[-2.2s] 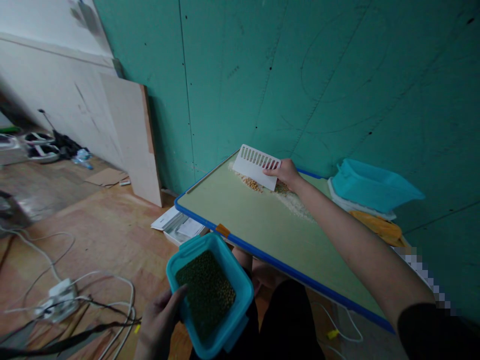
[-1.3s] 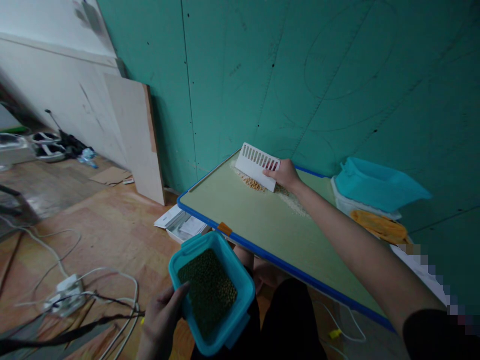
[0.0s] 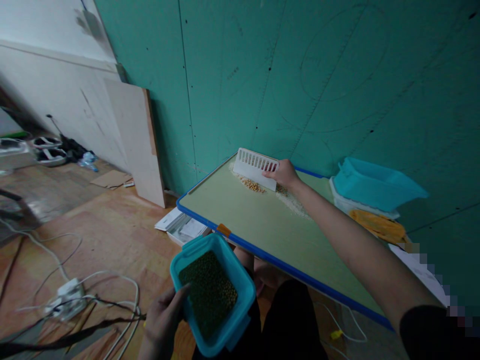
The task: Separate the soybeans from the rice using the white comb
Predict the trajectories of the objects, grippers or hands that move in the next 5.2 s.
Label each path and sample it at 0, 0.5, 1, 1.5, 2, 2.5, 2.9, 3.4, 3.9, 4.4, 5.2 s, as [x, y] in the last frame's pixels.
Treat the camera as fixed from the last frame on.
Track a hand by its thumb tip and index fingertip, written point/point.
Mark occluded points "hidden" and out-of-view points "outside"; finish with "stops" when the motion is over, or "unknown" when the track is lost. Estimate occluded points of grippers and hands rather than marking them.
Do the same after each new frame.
white slotted comb: [256, 169] [251, 168] [249, 171] [247, 180] [259, 176] [235, 202] [291, 203] [291, 234] [283, 236] [275, 208] [239, 252]
teal container of green beans and soybeans: [212, 293] [214, 293] [215, 295] [217, 294] [220, 297] [215, 287] [218, 290] [231, 289] [234, 286] [219, 275] [224, 276]
left hand: [189, 283]/[185, 305] [190, 283]/[186, 305] [192, 283]/[190, 305] [193, 284]/[189, 307] [195, 283]/[193, 305] [192, 281]/[193, 296] [197, 286]/[193, 304] [208, 280]/[208, 294] [210, 276]/[203, 299] [197, 270]/[188, 291] [202, 270]/[199, 283]
right hand: [262, 173]/[265, 172] [256, 166]/[251, 161] [254, 172]/[252, 172] [256, 187]/[258, 190] [265, 180]/[264, 183] [240, 198]/[241, 197] [299, 202]/[297, 200] [307, 243]/[295, 237] [301, 247]/[288, 240] [287, 213]/[280, 208] [273, 265]/[253, 259]

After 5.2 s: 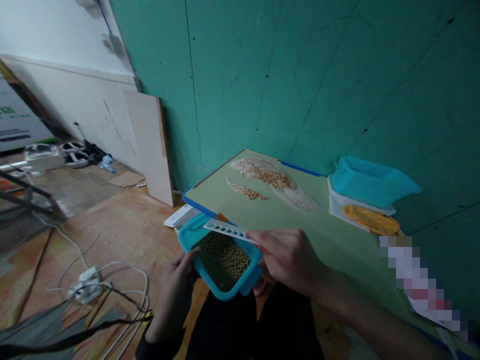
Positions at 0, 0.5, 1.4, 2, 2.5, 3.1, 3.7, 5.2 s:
white slotted comb: [232, 232] [267, 190] [258, 197] [249, 223] [283, 189] [285, 197] [279, 199] [271, 201]
teal container of green beans and soybeans: [221, 256] [231, 268] [230, 269] [232, 265] [232, 269] stops
left hand: [202, 249]/[200, 260] [209, 257]/[203, 277] [209, 258]/[208, 272] [210, 254]/[208, 270] unknown
right hand: [260, 242]/[244, 238] [277, 194]/[273, 188] [268, 200]/[261, 195] [266, 231]/[258, 228] [289, 192]/[290, 189] [294, 192]/[295, 193] [286, 196]/[286, 194] [279, 200]/[278, 192]

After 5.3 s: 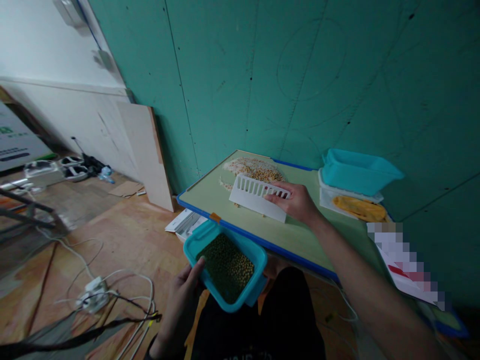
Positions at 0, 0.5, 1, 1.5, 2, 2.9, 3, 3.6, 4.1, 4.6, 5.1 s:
white slotted comb: [259, 198] [257, 198] [255, 197] [250, 204] [290, 224] [260, 220] [259, 227] [273, 201] [262, 201] [261, 198] [254, 202]
teal container of green beans and soybeans: [225, 266] [225, 265] [225, 265] [225, 264] [232, 265] [224, 256] [224, 256] [229, 265] [228, 264] [226, 263] [224, 261]
left hand: [206, 258]/[210, 260] [205, 259]/[211, 261] [206, 258]/[210, 264] [206, 256]/[210, 262] [213, 257]/[219, 262] [206, 248]/[210, 257] [206, 248]/[209, 258] [209, 255]/[214, 266] [207, 256]/[212, 265] [205, 255]/[209, 266] [204, 255]/[205, 270]
right hand: [266, 197]/[265, 188] [264, 198]/[263, 190] [261, 197]/[260, 190] [259, 204]/[257, 200] [299, 224]/[296, 223] [273, 226]/[265, 222] [272, 233]/[262, 229] [281, 205]/[279, 201] [269, 204]/[267, 200] [268, 200]/[265, 196] [262, 203]/[259, 196]

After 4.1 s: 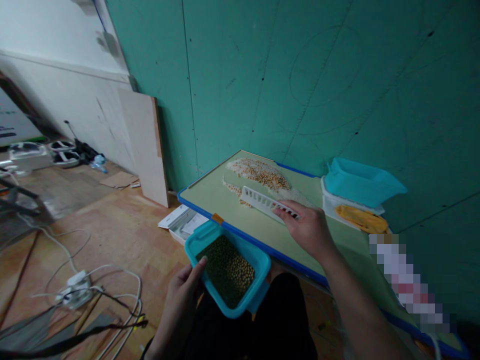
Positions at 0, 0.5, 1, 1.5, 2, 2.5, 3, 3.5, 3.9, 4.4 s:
white slotted comb: [269, 205] [268, 202] [261, 206] [258, 211] [259, 215] [269, 222] [268, 226] [269, 216] [262, 216] [257, 216]
right hand: [277, 209]/[273, 205] [275, 205]/[273, 200] [269, 208]/[266, 200] [268, 212]/[265, 207] [271, 218]/[266, 214] [281, 225]/[275, 221] [281, 229]/[277, 224] [279, 218]/[276, 213] [272, 219]/[268, 214] [266, 220]/[262, 216]

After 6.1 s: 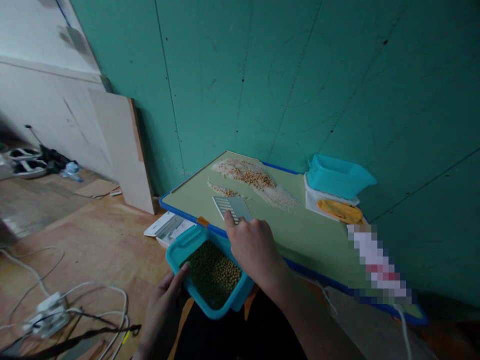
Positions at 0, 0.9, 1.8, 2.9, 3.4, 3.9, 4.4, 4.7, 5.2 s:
white slotted comb: [232, 209] [258, 187] [224, 168] [223, 182] [248, 178] [244, 184] [238, 185] [237, 183] [235, 189]
teal container of green beans and soybeans: [211, 272] [207, 273] [199, 267] [192, 265] [203, 268] [213, 269] [213, 271] [213, 272] [218, 273]
left hand: [193, 265]/[195, 267] [190, 267]/[193, 271] [177, 264]/[179, 273] [174, 266]/[175, 273] [185, 266]/[186, 269] [196, 268]/[198, 267] [196, 269]/[191, 288] [196, 269]/[194, 284] [195, 269]/[189, 292]
right hand: [237, 226]/[228, 212] [266, 194]/[264, 190] [228, 165]/[230, 161] [230, 180]/[231, 180] [253, 173]/[256, 170] [250, 177]/[253, 174] [246, 178]/[247, 174] [245, 178]/[247, 173] [241, 179]/[244, 178]

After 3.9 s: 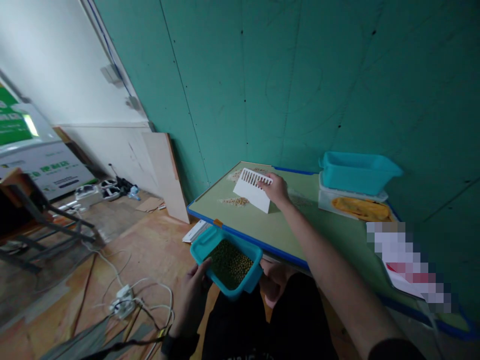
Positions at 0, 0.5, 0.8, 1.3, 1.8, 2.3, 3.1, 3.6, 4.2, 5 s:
white slotted comb: [253, 189] [247, 191] [246, 189] [244, 194] [242, 194] [239, 197] [236, 200] [237, 200] [243, 201] [274, 222]
teal container of green beans and soybeans: [227, 262] [226, 262] [226, 263] [230, 264] [217, 257] stops
left hand: [213, 259]/[215, 260] [212, 259]/[209, 274] [212, 259]/[211, 271] [212, 259]/[208, 278] [202, 256]/[201, 273] [198, 259]/[203, 280] [197, 258]/[203, 278] [198, 258]/[206, 277] [198, 258]/[207, 276] [206, 260]/[211, 275]
right hand: [258, 183]/[261, 180] [253, 184]/[255, 180] [252, 184]/[255, 180] [248, 185]/[252, 184] [246, 186]/[251, 183] [244, 188]/[250, 185] [241, 190]/[247, 188] [242, 191]/[248, 189] [246, 194]/[253, 191] [280, 216]/[285, 212]

